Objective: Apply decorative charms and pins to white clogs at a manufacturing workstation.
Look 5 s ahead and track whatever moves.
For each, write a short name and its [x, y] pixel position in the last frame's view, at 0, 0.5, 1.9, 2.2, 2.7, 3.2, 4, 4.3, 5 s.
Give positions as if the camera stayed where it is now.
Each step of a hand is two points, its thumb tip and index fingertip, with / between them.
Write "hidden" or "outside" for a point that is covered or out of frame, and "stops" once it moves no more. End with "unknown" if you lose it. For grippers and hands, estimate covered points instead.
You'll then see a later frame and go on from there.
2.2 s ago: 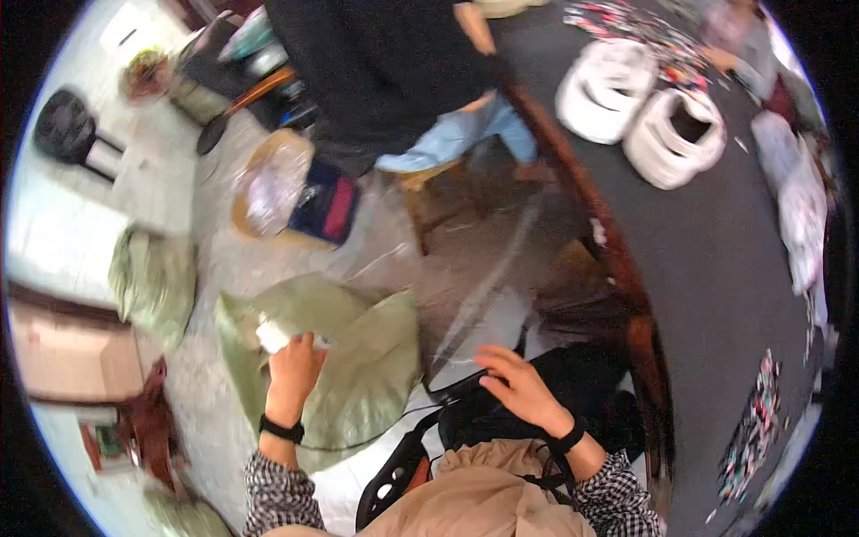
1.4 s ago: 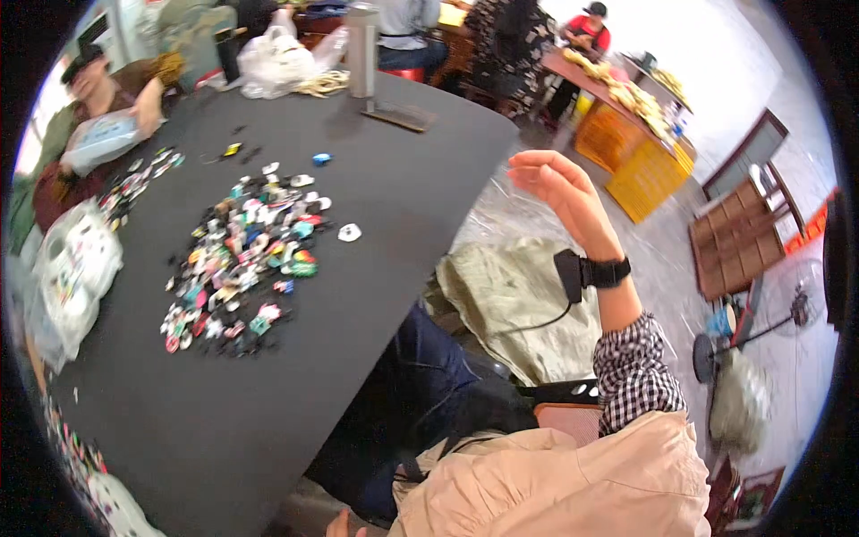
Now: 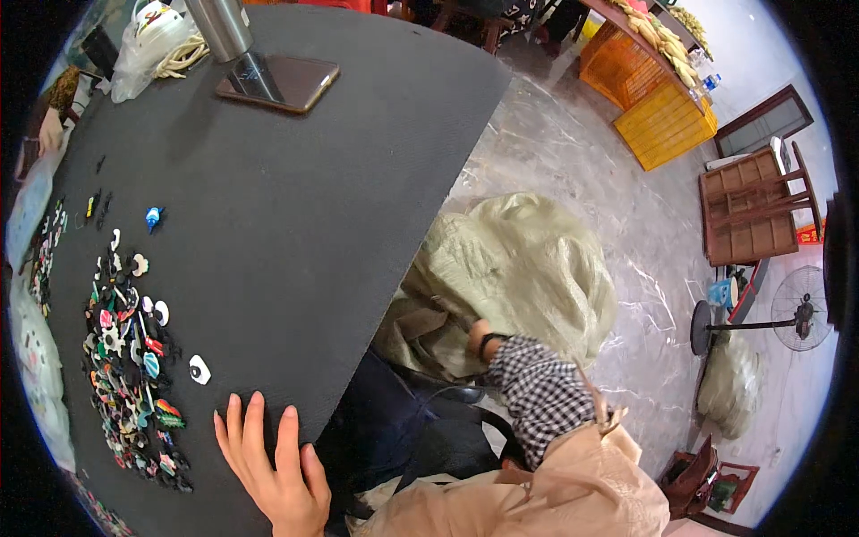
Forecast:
green woven sack: [503, 285] [530, 283] [488, 295] [477, 307] [446, 311] [448, 320] [447, 390] stops
left hand: [301, 445]/[287, 412] [288, 454]/[264, 420] [303, 462]/[273, 449] [334, 428]/[306, 417] [338, 421]/[302, 403] [339, 423]/[302, 405] [374, 393]/[318, 364] [365, 384]/[317, 374] [343, 427]/[313, 412]
right hand: [468, 346]/[474, 340] [651, 250]/[655, 252] [530, 285]/[539, 297] [342, 258]/[359, 264] [319, 242]/[331, 247] [351, 222]/[357, 231] [280, 164]/[288, 173] [228, 145]/[237, 157] [83, 238]/[98, 242]

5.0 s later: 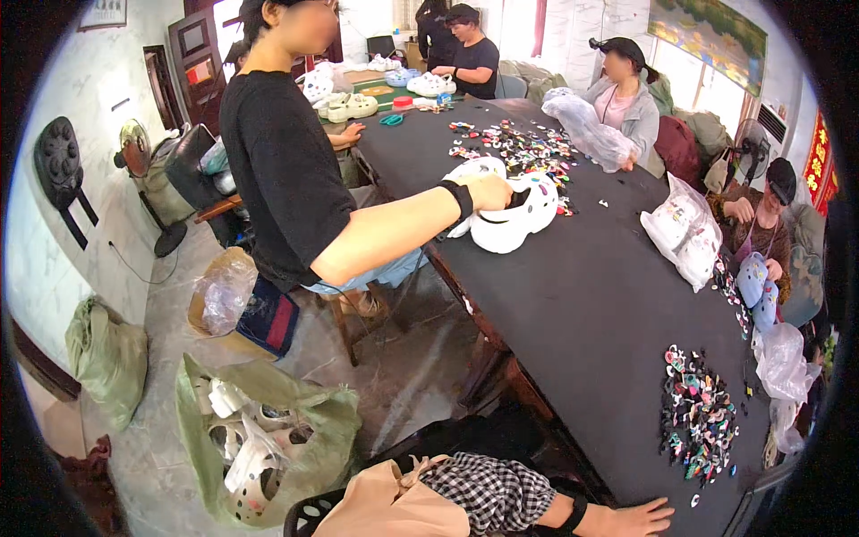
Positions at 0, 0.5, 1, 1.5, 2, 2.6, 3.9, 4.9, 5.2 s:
white clog with yellow and teal charms: hidden hidden hidden [544, 363] [530, 348] [559, 363] [590, 355] [577, 346] [568, 353]
white clog with pink and blue charms: hidden hidden hidden [601, 417] [590, 390] [606, 412] [623, 402] [595, 417] [587, 426]
clear plastic slipper bag: hidden hidden hidden [569, 392] [554, 373] [582, 390] [606, 387] [577, 391] [572, 396]
left hand: outside [618, 505]/[643, 491] [620, 484]/[648, 455] [483, 373]/[498, 335] [490, 404]/[494, 361] [511, 372]/[517, 336] [530, 459]/[552, 429] [518, 430]/[525, 384] [512, 420]/[525, 387]

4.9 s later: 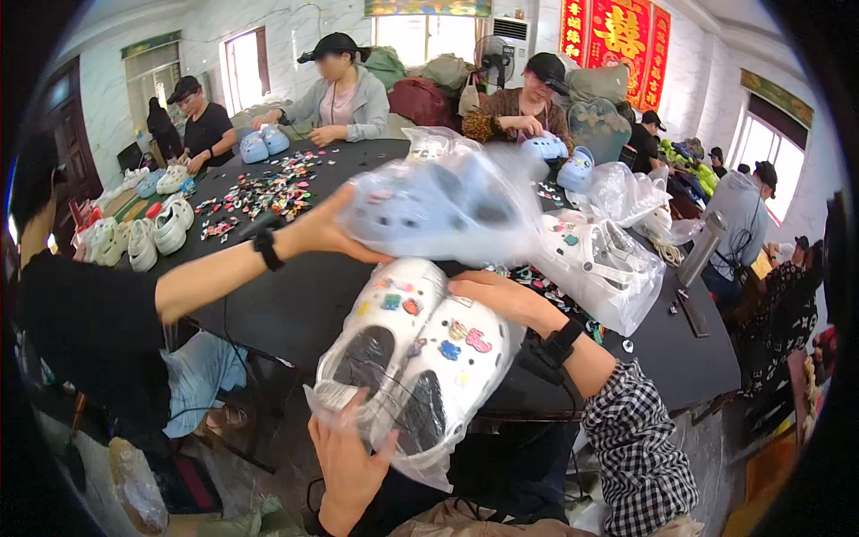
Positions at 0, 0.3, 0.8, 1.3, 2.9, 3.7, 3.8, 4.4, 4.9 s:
white clog with yellow and teal charms: [380, 336] [380, 346] [391, 350] [420, 359] [427, 320] [463, 359] [468, 365] [461, 374] [390, 329]
white clog with pink and blue charms: [450, 376] [453, 387] [464, 402] [478, 434] [478, 386] [499, 437] [509, 438] [515, 437] [460, 383]
clear plastic slipper bag: [413, 369] [416, 375] [430, 351] [453, 360] [495, 321] [529, 353] [530, 369] [557, 375] [503, 312]
left hand: [393, 436]/[361, 398] [387, 430]/[368, 399] [381, 437]/[376, 415] [383, 451]/[380, 437] [400, 405]/[392, 375] [426, 433]/[435, 422] [443, 435]/[452, 427] [420, 439]/[441, 423] [387, 412]/[379, 385]
right hand: [451, 285]/[446, 294] [449, 296]/[452, 308] [526, 246]/[526, 259] [579, 244]/[568, 257] [580, 335]/[573, 350] [631, 183]/[567, 193] [581, 249]/[540, 236] [637, 273]/[646, 281] [648, 312]/[621, 289]

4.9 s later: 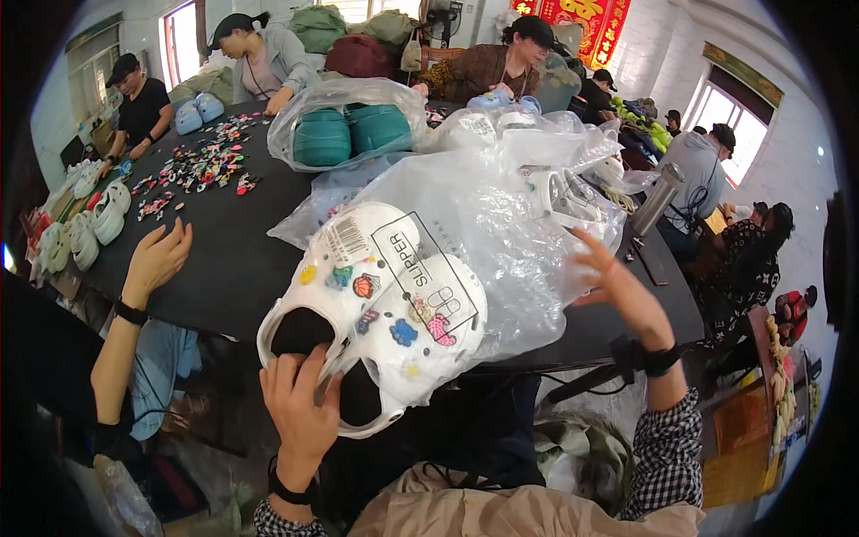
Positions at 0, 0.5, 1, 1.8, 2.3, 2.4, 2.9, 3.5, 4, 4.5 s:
white clog with yellow and teal charms: [329, 289] [316, 293] [348, 325] [367, 242] [398, 134] [402, 157] [370, 170] [213, 190] [273, 249] [309, 311]
white clog with pink and blue charms: [409, 342] [391, 357] [383, 412] [375, 409] [389, 405] [386, 406] [385, 399] [390, 364] [429, 290] [427, 303]
clear plastic slipper bag: [450, 262] [463, 252] [608, 199] [607, 229] [683, 62] [671, 45] [496, 285] [527, 277] [542, 174] [547, 222]
left hand: [336, 380]/[323, 352] [322, 393]/[306, 365] [310, 402]/[313, 386] [318, 244]/[329, 231] [356, 139]/[361, 127] [369, 157]/[373, 150] [342, 177]/[343, 173] [154, 232]/[158, 207] [337, 342]/[331, 308] [358, 342]/[371, 323]
right hand: [609, 258]/[576, 235] [600, 194]/[587, 197] [719, 147]/[710, 141] [714, 195]/[708, 173] unknown

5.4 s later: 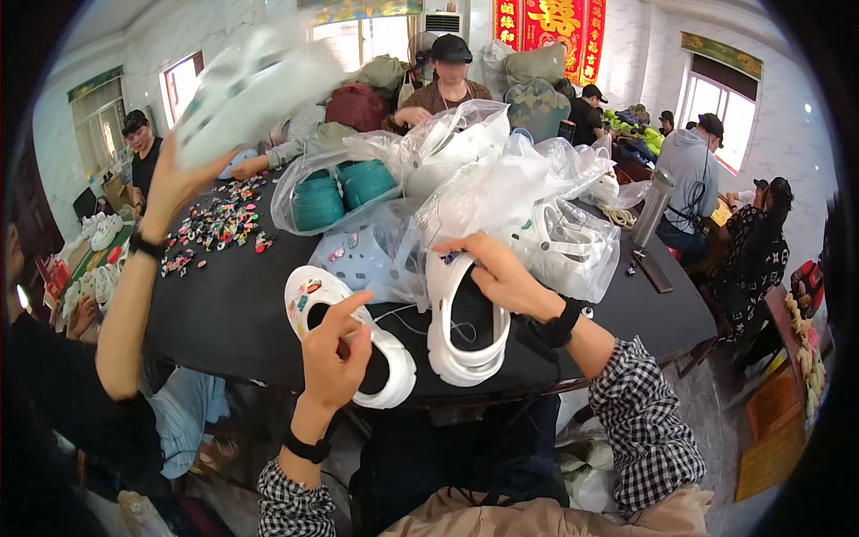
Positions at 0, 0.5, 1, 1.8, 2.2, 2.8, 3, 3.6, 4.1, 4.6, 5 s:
white clog with yellow and teal charms: [346, 336] [353, 330] [353, 332] [353, 332] [353, 332] [353, 332] [353, 332] [332, 316] [339, 326] [345, 328] [354, 327]
white clog with pink and blue charms: [466, 311] [474, 303] [495, 299] [462, 297] stops
clear plastic slipper bag: [490, 199] [572, 233] [605, 364] [560, 406] [532, 448] [486, 449] [508, 444] [399, 371] [362, 340] [359, 291] [360, 312]
left hand: [363, 328]/[363, 294] [382, 371]/[389, 342] [507, 397]/[519, 333] [519, 471]/[489, 394] [503, 459]/[508, 434] [493, 432]/[485, 399] [493, 445]/[509, 403] [345, 305]/[340, 280] [336, 301]/[335, 280] [326, 301]/[330, 279] [345, 311]/[337, 279]
right hand: [482, 272]/[442, 250] [562, 260]/[545, 236] [559, 384]/[555, 361] [559, 436]/[562, 406] [520, 474]/[505, 447] [470, 503]/[491, 420] [509, 455]/[521, 428] [490, 374]/[439, 375] [411, 353]/[374, 337] [376, 332]/[366, 318] [389, 303]/[380, 277]

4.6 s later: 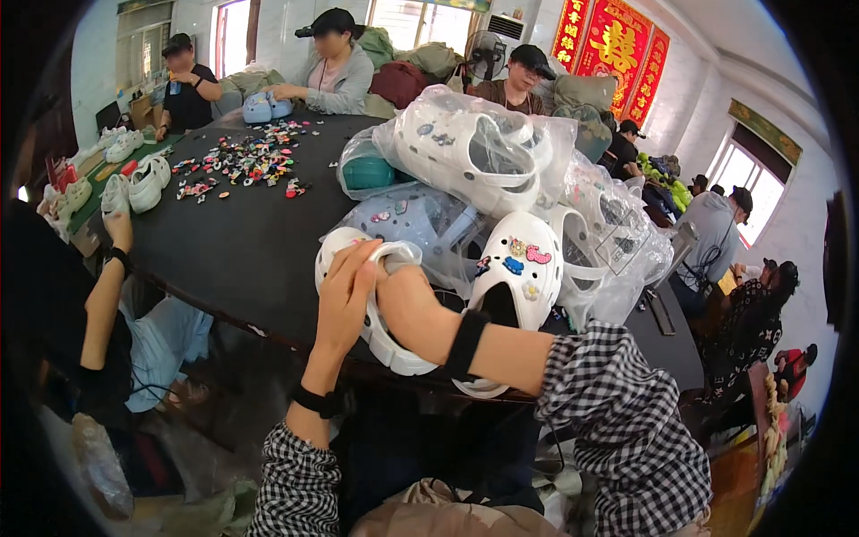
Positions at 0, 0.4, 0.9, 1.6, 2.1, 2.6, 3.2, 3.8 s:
white clog with pink and blue charms: [510, 293] [510, 293] [510, 293] [516, 307] [498, 338] [494, 334] [490, 345] [490, 345]
clear plastic slipper bag: [396, 264] [403, 284] [399, 275] [394, 302] [405, 298] stops
bagged white clogs with dark charms: [472, 150] [472, 150] [472, 150] [472, 150] [472, 150] [472, 150] [471, 148] [430, 120]
bagged white clogs with colorful charms: [584, 248] [584, 248] [584, 248] [584, 248] [584, 248] [584, 260] [573, 245] [556, 181]
left hand: [368, 265]/[376, 245] [384, 280]/[384, 246] [380, 277]/[387, 246] [368, 293]/[386, 256] [486, 439]/[500, 383] [498, 437]/[520, 386] [504, 233]/[543, 191] [417, 157]/[436, 114]
right hand: [403, 309]/[395, 293] [436, 282]/[432, 254] [421, 322]/[409, 313] [492, 372]/[503, 319] [582, 321]/[630, 266] [606, 268]/[631, 216] [612, 275]/[607, 247] [609, 208]/[609, 181]

